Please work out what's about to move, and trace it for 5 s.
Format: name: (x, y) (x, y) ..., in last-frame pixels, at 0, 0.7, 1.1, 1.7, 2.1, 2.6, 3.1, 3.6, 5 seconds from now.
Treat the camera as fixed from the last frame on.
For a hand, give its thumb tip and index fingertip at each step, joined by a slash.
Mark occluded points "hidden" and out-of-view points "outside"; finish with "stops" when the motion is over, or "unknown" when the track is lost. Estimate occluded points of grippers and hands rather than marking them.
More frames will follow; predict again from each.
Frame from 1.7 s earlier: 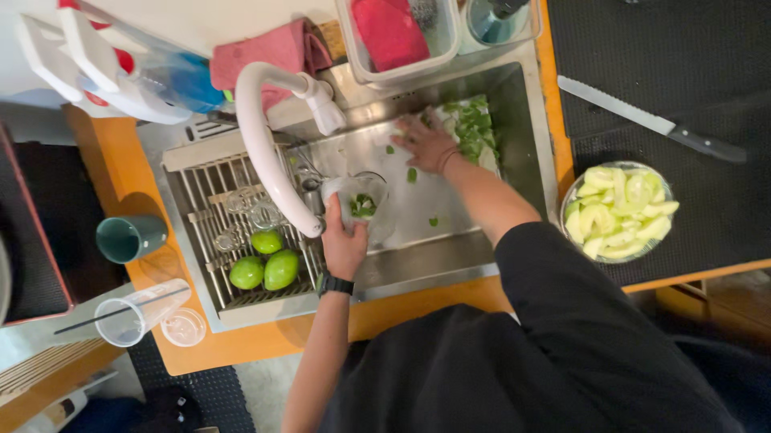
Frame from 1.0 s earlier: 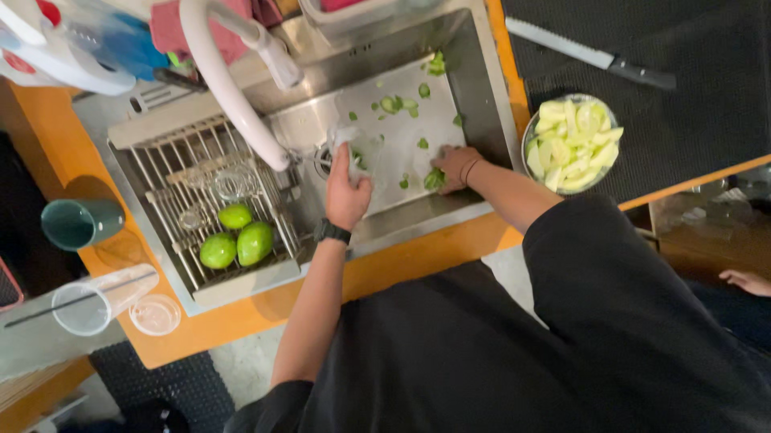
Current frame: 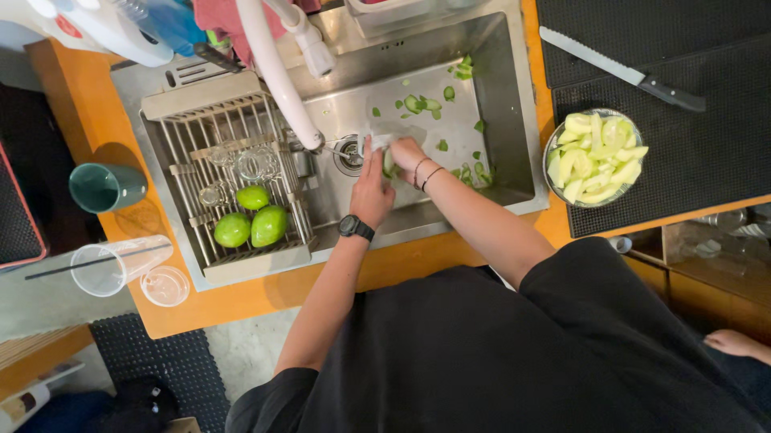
clear plastic bag: (392, 154) (326, 184) (340, 174) (356, 171) (364, 172) (365, 168) (374, 167) stops
pile of green fruit peels: (471, 174) (471, 174) (471, 174) (447, 169) (451, 170) (451, 170) (451, 170) (443, 170) (383, 200)
left hand: (383, 189)/(378, 146) (321, 204)/(299, 167) (332, 192)/(312, 161) (354, 189)/(337, 151) (357, 191)/(339, 148) (360, 190)/(345, 147) (368, 182)/(352, 140) (368, 185)/(353, 146) (380, 198)/(370, 155)
right hand: (389, 144)/(380, 146) (376, 141)/(370, 131) (422, 153)/(425, 151) (446, 158)/(443, 153) (441, 111)/(442, 95) (403, 109)/(400, 94) (442, 128)/(437, 125) (433, 169)/(461, 148) (383, 166)/(375, 158)

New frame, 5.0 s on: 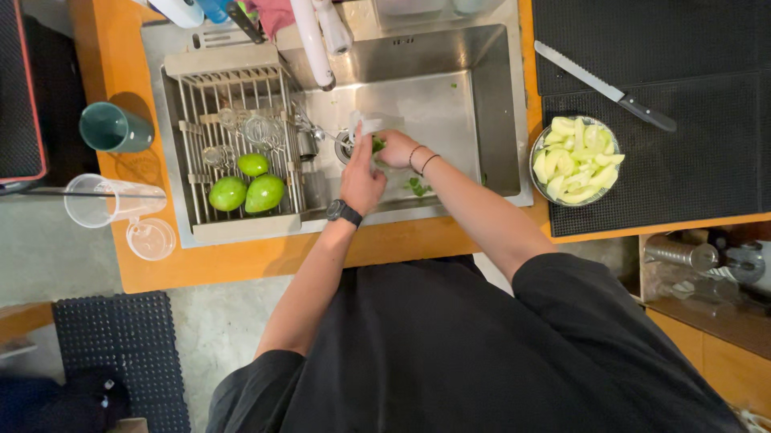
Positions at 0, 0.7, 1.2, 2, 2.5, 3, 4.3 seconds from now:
clear plastic bag: (375, 144) (351, 156) (359, 153) (355, 155) (362, 153) (363, 147) (362, 104)
pile of green fruit peels: (378, 144) (348, 133) (357, 134) (355, 141) (360, 146) (364, 144) (358, 99)
left hand: (371, 174)/(367, 130) (345, 171)/(328, 128) (354, 166)/(342, 125) (354, 170)/(343, 131) (358, 169)/(346, 124) (362, 168)/(351, 124) (362, 183)/(361, 156)
right hand: (377, 155)/(370, 147) (420, 189)/(417, 188) (428, 181)/(427, 183) (442, 193)/(449, 183) (423, 172)/(427, 170) (363, 149)/(355, 144) (375, 178)/(378, 172)

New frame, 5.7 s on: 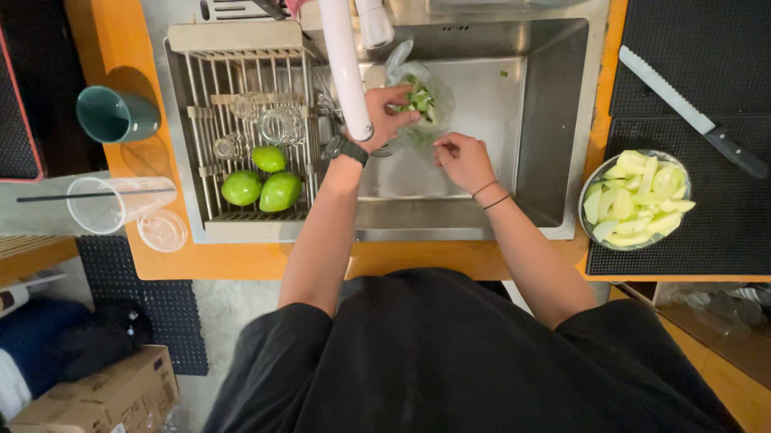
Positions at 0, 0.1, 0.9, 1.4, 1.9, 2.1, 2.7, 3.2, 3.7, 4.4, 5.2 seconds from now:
clear plastic bag: (420, 105) (420, 105) (420, 105) (420, 105) (420, 105) (420, 105) (417, 108) (470, 128) (468, 134) (461, 134) (461, 129)
pile of green fruit peels: (419, 100) (419, 100) (419, 100) (419, 100) (419, 100) (419, 100) (419, 107) (463, 122) (464, 131) stops
left hand: (413, 111)/(401, 90) (408, 106)/(399, 92) (386, 147)/(385, 153) (377, 133)/(375, 133) (374, 46)/(371, 46) (384, 37)/(382, 37) (395, 43)/(393, 39) (380, 30)/(378, 23) (357, 36)/(352, 28) (352, 80)/(348, 73) (383, 116)/(386, 110)
right hand: (442, 151)/(437, 149) (438, 157)/(436, 155) (404, 173)/(394, 158) (392, 162)/(385, 156) (382, 157)/(381, 154) (372, 179)/(374, 173) (449, 83)/(452, 80) (520, 129)/(524, 131) (498, 144)/(502, 147) (480, 147)/(492, 149) (508, 81)/(509, 65)

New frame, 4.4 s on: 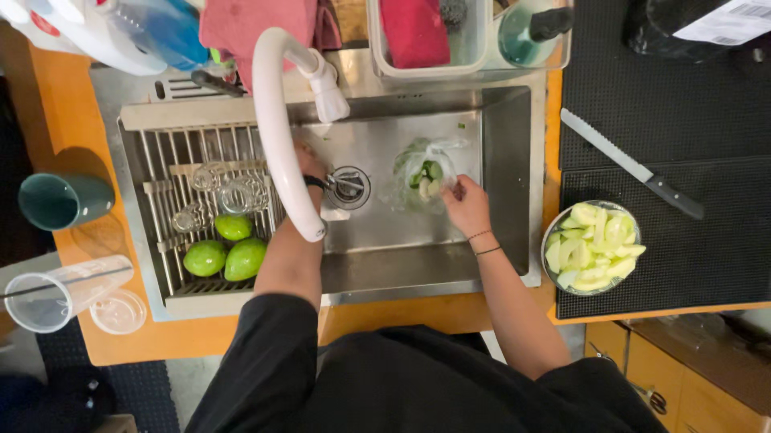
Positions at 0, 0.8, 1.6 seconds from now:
left hand: (310, 135)/(306, 129) (345, 167)/(347, 160) (329, 189)/(332, 172)
right hand: (443, 189)/(455, 190) (463, 123)/(462, 109) (461, 149)/(462, 149)

